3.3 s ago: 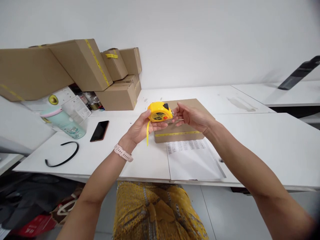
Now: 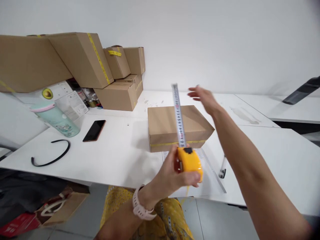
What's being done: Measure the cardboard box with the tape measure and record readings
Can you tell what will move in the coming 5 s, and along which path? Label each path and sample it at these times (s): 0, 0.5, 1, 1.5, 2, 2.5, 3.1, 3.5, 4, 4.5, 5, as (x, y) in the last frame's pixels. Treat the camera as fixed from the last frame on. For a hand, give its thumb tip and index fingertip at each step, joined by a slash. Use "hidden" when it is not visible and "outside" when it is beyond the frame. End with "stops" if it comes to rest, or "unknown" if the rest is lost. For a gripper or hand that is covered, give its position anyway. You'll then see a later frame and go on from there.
cardboard box with yellow tape: (178, 127) (180, 128) (184, 123) (184, 123) (183, 123) (183, 124) (183, 125) (183, 125) (182, 140) (174, 125) (177, 121)
yellow tape measure: (190, 164) (145, 139) (174, 166) (198, 191) (206, 193) (205, 194) (204, 194) (205, 196) (188, 207) (185, 203) (187, 209)
left hand: (201, 174)/(188, 152) (153, 141)/(146, 130) (183, 183)/(176, 150) (216, 217)/(200, 181) (223, 225)/(204, 183) (223, 226)/(204, 183) (222, 226)/(202, 183) (222, 228)/(203, 185) (197, 233)/(189, 189) (193, 228)/(186, 188) (192, 235)/(189, 186)

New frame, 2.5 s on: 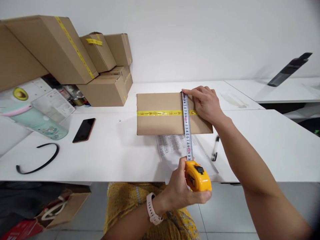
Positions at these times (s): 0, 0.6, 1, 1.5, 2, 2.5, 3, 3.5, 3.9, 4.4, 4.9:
cardboard box with yellow tape: (174, 114) (174, 115) (174, 115) (174, 130) (166, 116) (169, 112) stops
yellow tape measure: (198, 177) (197, 178) (198, 179) (183, 191) (181, 188) (182, 193) (171, 193) (148, 155) (146, 154) stops
black and clear pen: (215, 149) (215, 149) (215, 149) (215, 149) (215, 149) (215, 149) (215, 149) (215, 149) (209, 161) (187, 143) (188, 148)
left hand: (215, 203)/(196, 167) (214, 203)/(195, 168) (214, 205)/(196, 170) (193, 212)/(183, 175) (188, 209)/(181, 175) (188, 215)/(183, 173) (177, 214)/(167, 171) (148, 162)/(149, 145) (169, 178)/(169, 164) (170, 179)/(172, 162) (168, 172)/(172, 163)
right hand: (193, 95)/(181, 92) (193, 94)/(181, 92) (194, 96)/(181, 93) (189, 117)/(190, 108) (186, 120)/(185, 113) (214, 106)/(207, 109) (197, 153)/(194, 154) (215, 143)/(212, 139) (194, 152)/(196, 154) (166, 146)/(169, 149) (167, 149)/(173, 152)

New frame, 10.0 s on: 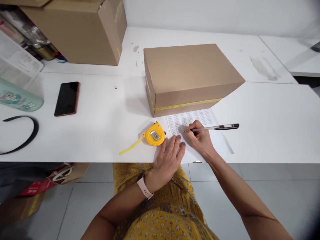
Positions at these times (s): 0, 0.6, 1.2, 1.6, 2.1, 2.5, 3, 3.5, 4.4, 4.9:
yellow tape measure: (155, 135) (155, 135) (155, 135) (155, 135) (159, 141) (188, 194) (128, 76) (123, 68) (226, 185) (255, 138)
black and clear pen: (210, 128) (210, 128) (215, 125) (229, 137) (224, 141) stops
left hand: (178, 153)/(182, 143) (178, 153)/(183, 143) (178, 153)/(182, 143) (185, 164)/(187, 152) (166, 148)/(160, 131) (200, 216)/(190, 177) (139, 69)/(137, 65) (128, 56)/(133, 65) (264, 204)/(222, 151) (308, 129)/(252, 124)
right hand: (185, 129)/(190, 133) (185, 129)/(190, 132) (187, 129)/(193, 133) (229, 126)/(222, 120) (229, 136)/(225, 130) (215, 183)/(198, 183) (283, 35)/(268, 57) (222, 56)/(217, 69) (209, 19)/(207, 40) (202, 30)/(196, 47)

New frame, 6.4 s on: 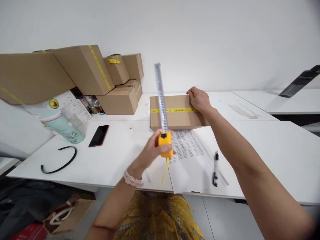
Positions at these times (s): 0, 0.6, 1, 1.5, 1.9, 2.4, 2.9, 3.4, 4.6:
cardboard box with yellow tape: (178, 112) (177, 112) (176, 112) (176, 112) (176, 112) (177, 119) (178, 125) stops
yellow tape measure: (166, 143) (184, 160) (185, 161) (186, 162) (186, 164) (184, 180) (186, 202) (179, 218) (150, 165)
black and clear pen: (215, 169) (215, 169) (215, 169) (215, 169) (215, 169) (215, 169) (215, 169) (215, 169) (225, 172)
left hand: (173, 144)/(168, 136) (194, 161)/(185, 155) (196, 164)/(186, 157) (198, 167)/(186, 158) (197, 170)/(186, 161) (194, 195)/(186, 173) (197, 229)/(189, 195) outside/(180, 195) (192, 198)/(188, 172)
right hand: (189, 92)/(187, 96) (187, 94)/(179, 92) (186, 96)/(177, 94) (187, 96)/(178, 94) (187, 97)/(178, 95) (189, 103)/(183, 96) (212, 130)/(200, 128) (204, 180)/(206, 197) (198, 164)/(201, 167)

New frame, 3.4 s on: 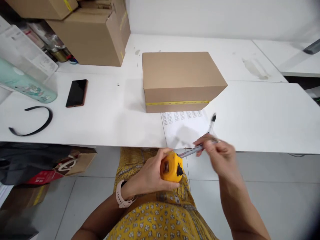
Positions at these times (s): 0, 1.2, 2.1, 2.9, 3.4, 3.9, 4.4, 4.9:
yellow tape measure: (172, 168) (144, 126) stops
black and clear pen: (211, 127) (225, 131) (202, 114) stops
left hand: (180, 187)/(174, 151) (183, 152)/(182, 132) (178, 145)/(180, 130) stops
right hand: (204, 139)/(201, 153) (197, 124)/(200, 127) (180, 118)/(184, 121) stops

